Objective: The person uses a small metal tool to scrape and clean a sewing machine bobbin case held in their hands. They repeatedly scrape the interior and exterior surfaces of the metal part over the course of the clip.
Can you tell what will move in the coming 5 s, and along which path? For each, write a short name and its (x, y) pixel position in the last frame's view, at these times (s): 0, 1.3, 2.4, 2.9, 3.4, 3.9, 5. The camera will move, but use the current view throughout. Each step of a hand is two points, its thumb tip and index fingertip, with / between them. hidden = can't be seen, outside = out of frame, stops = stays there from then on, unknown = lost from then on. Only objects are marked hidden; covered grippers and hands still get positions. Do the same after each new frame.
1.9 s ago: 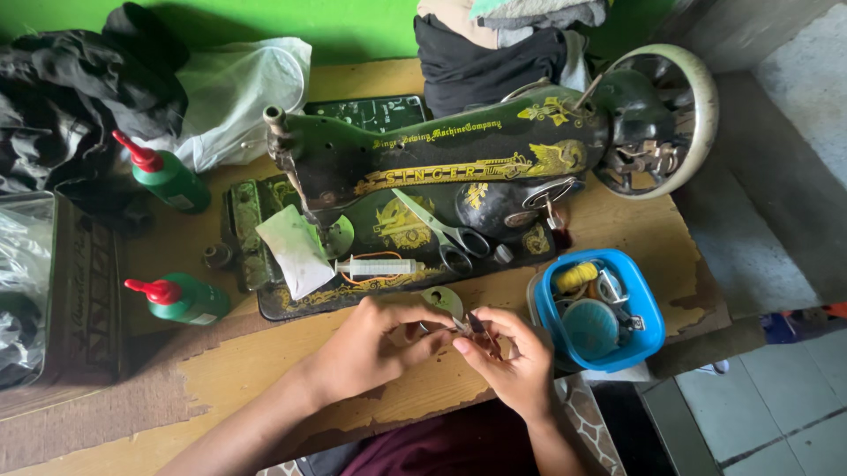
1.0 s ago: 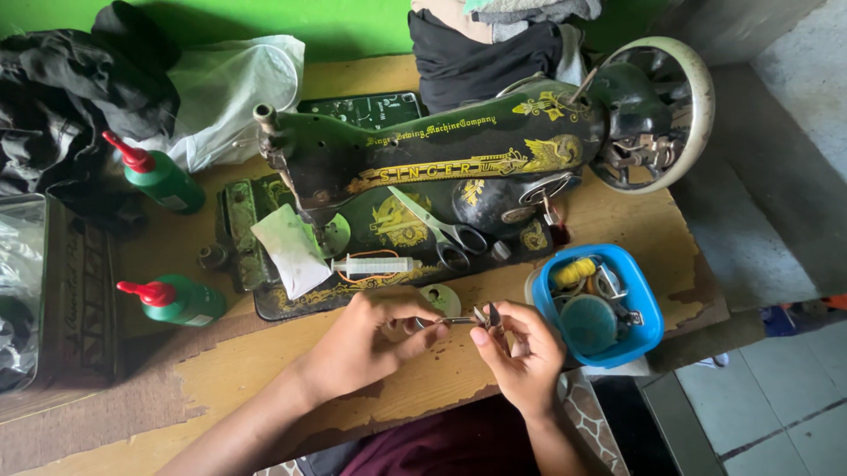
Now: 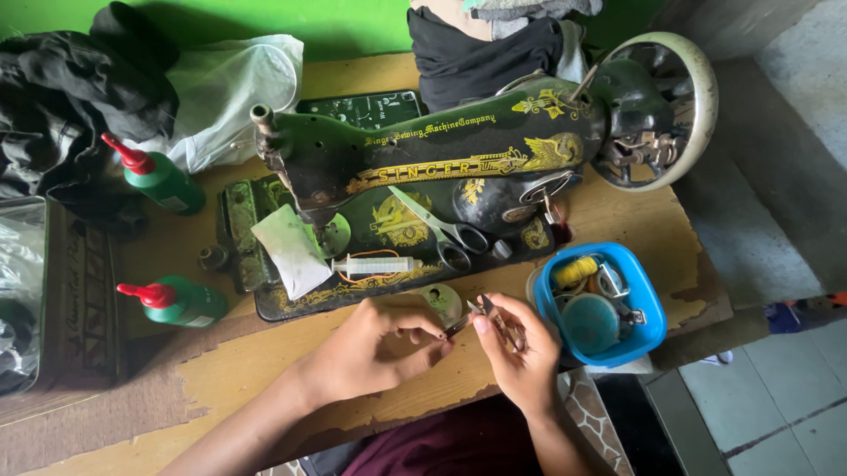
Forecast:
metal thread snips: (498, 323) (491, 324) (497, 328) (496, 329) (493, 333) (493, 341) (476, 340)
slim metal sewing machine part: (459, 325) (457, 321) (455, 295) (461, 321) (459, 325) (454, 326) (441, 324)
left hand: (445, 351)/(448, 341) (435, 337)/(433, 336) (426, 308)/(428, 304) (441, 348)/(446, 340) (441, 352)/(444, 341) (431, 339)/(437, 327) (425, 324)/(430, 311)
right hand: (482, 322)/(489, 298) (464, 333)/(481, 297) (473, 329)/(494, 295) (475, 327)/(494, 298) (472, 332)/(490, 303) (466, 340)/(481, 309) (454, 347)/(465, 317)

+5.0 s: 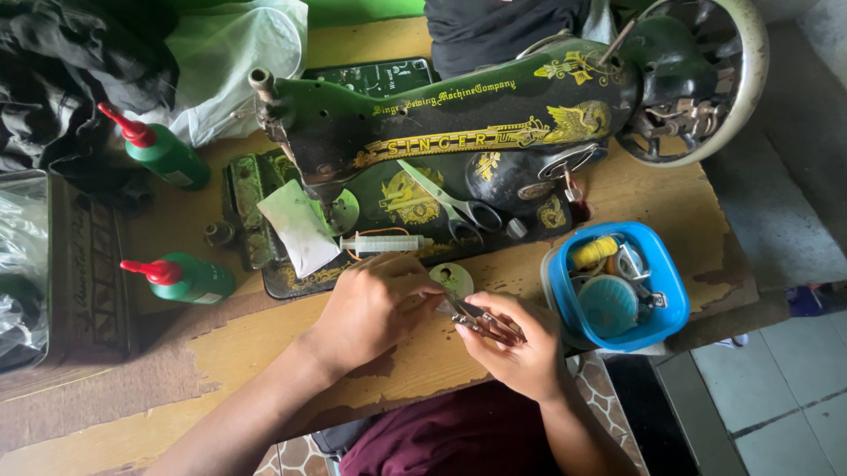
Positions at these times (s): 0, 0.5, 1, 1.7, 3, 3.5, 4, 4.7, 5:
metal thread snips: (486, 321) (485, 322) (485, 322) (488, 323) (502, 313) (504, 310) (492, 323) (493, 300) (497, 302)
slim metal sewing machine part: (450, 304) (448, 306) (452, 306) (451, 304) (458, 281) (456, 272) (459, 282) (460, 293) (461, 292)
left hand: (432, 304)/(438, 291) (432, 303)/(442, 290) (432, 307)/(442, 294) (431, 309)/(443, 296) (429, 303)/(438, 287) (427, 298)/(433, 278) (426, 292)/(430, 275) (437, 317)/(445, 299) (438, 316)/(443, 301)
right hand: (462, 328)/(474, 297) (463, 329)/(477, 299) (464, 328)/(476, 297) (469, 326)/(481, 300) (473, 318)/(483, 287) (487, 306)/(487, 321) (467, 322)/(456, 306) (476, 308)/(478, 265) (476, 307)/(478, 273)

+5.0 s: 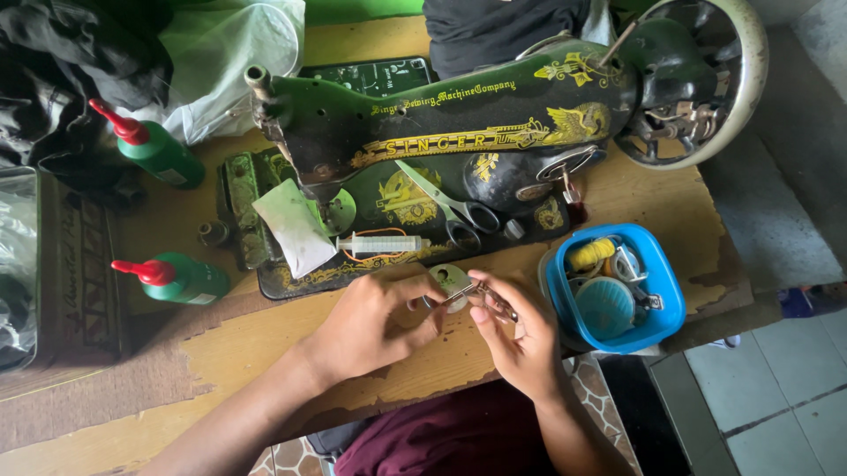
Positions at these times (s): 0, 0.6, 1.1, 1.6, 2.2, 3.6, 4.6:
slim metal sewing machine part: (459, 294) (465, 298) (463, 312) (463, 300) (460, 290) (422, 271) (436, 268)
left hand: (436, 318)/(441, 302) (445, 333)/(449, 311) (454, 343)/(454, 317) (440, 322)/(447, 308) (439, 310)/(445, 295) (409, 263)/(410, 247) (426, 280)/(429, 256)
right hand: (474, 308)/(476, 274) (490, 297)/(487, 269) (483, 297)/(483, 282) (476, 305)/(479, 270) (471, 311)/(481, 272) stops

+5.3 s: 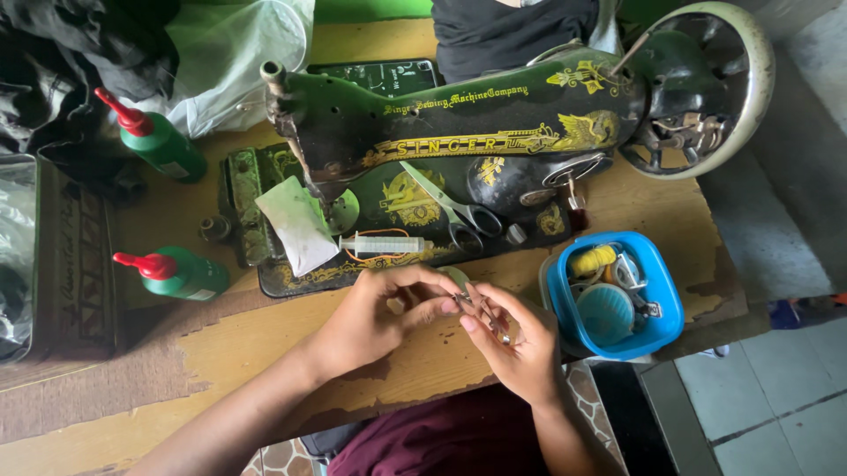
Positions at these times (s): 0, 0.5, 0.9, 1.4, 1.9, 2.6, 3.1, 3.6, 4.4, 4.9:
metal thread snips: (487, 316) (494, 314) (493, 315) (517, 317) (503, 291) (488, 288) (454, 297) (287, 356) hidden hidden
slim metal sewing machine part: (461, 300) (466, 301) (465, 299) (448, 281) (443, 274) (415, 282) hidden hidden hidden hidden
left hand: (450, 308)/(460, 290) (452, 313)/(458, 298) (452, 308)/(459, 297) (439, 297)/(447, 278) (434, 284)/(441, 271) (405, 295)/(403, 289) (398, 290)/(385, 284) (333, 240)/(326, 238) (353, 253)/(353, 243) (363, 316)/(371, 284)
right hand: (466, 319)/(479, 286) (468, 321)/(482, 289) (472, 320)/(483, 292) (490, 308)/(492, 292) (496, 304)/(500, 262) (488, 296)/(496, 254) (470, 307)/(474, 260) (361, 340)/(344, 314) (313, 318)/(313, 314) (373, 303)/(364, 297)

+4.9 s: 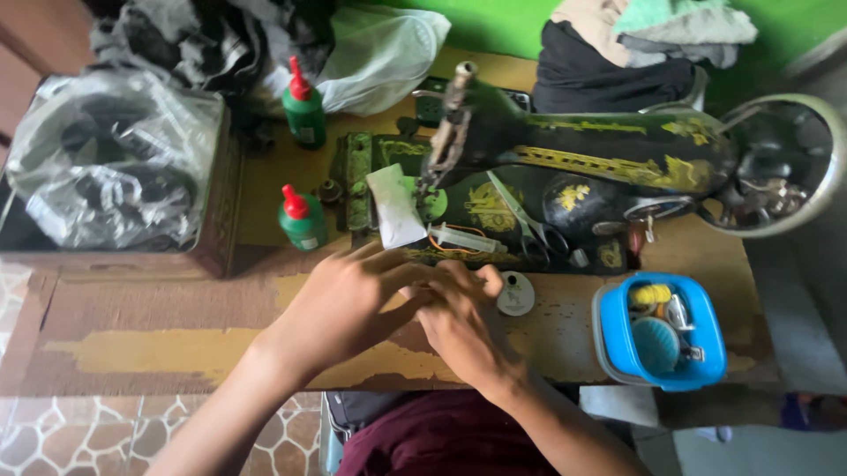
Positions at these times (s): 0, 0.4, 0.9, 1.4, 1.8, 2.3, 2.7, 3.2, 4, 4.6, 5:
silver metal bracket with screw: (679, 313) (679, 313) (679, 313) (679, 313) (652, 277) (612, 338) (551, 346) (528, 327) (522, 325) (527, 322) (530, 321)
left hand: (417, 310)/(428, 282) (446, 296)/(456, 279) (598, 336)/(602, 318) (627, 343)/(634, 315) (604, 340)/(618, 320) (575, 349)/(592, 305) (562, 357)/(568, 337) (540, 338)/(554, 314) (534, 339)/(538, 316) (532, 333)/(541, 308) (532, 332)/(547, 308)
right hand: (414, 304)/(408, 297) (532, 337)/(532, 326) (621, 345)/(627, 336) (666, 299)/(682, 283) (661, 295)/(670, 288) (635, 361)/(641, 351) (566, 373)/(569, 359) (546, 350)/(541, 336) (532, 353)/(532, 332) (531, 342)/(540, 322) (533, 342)/(540, 322)

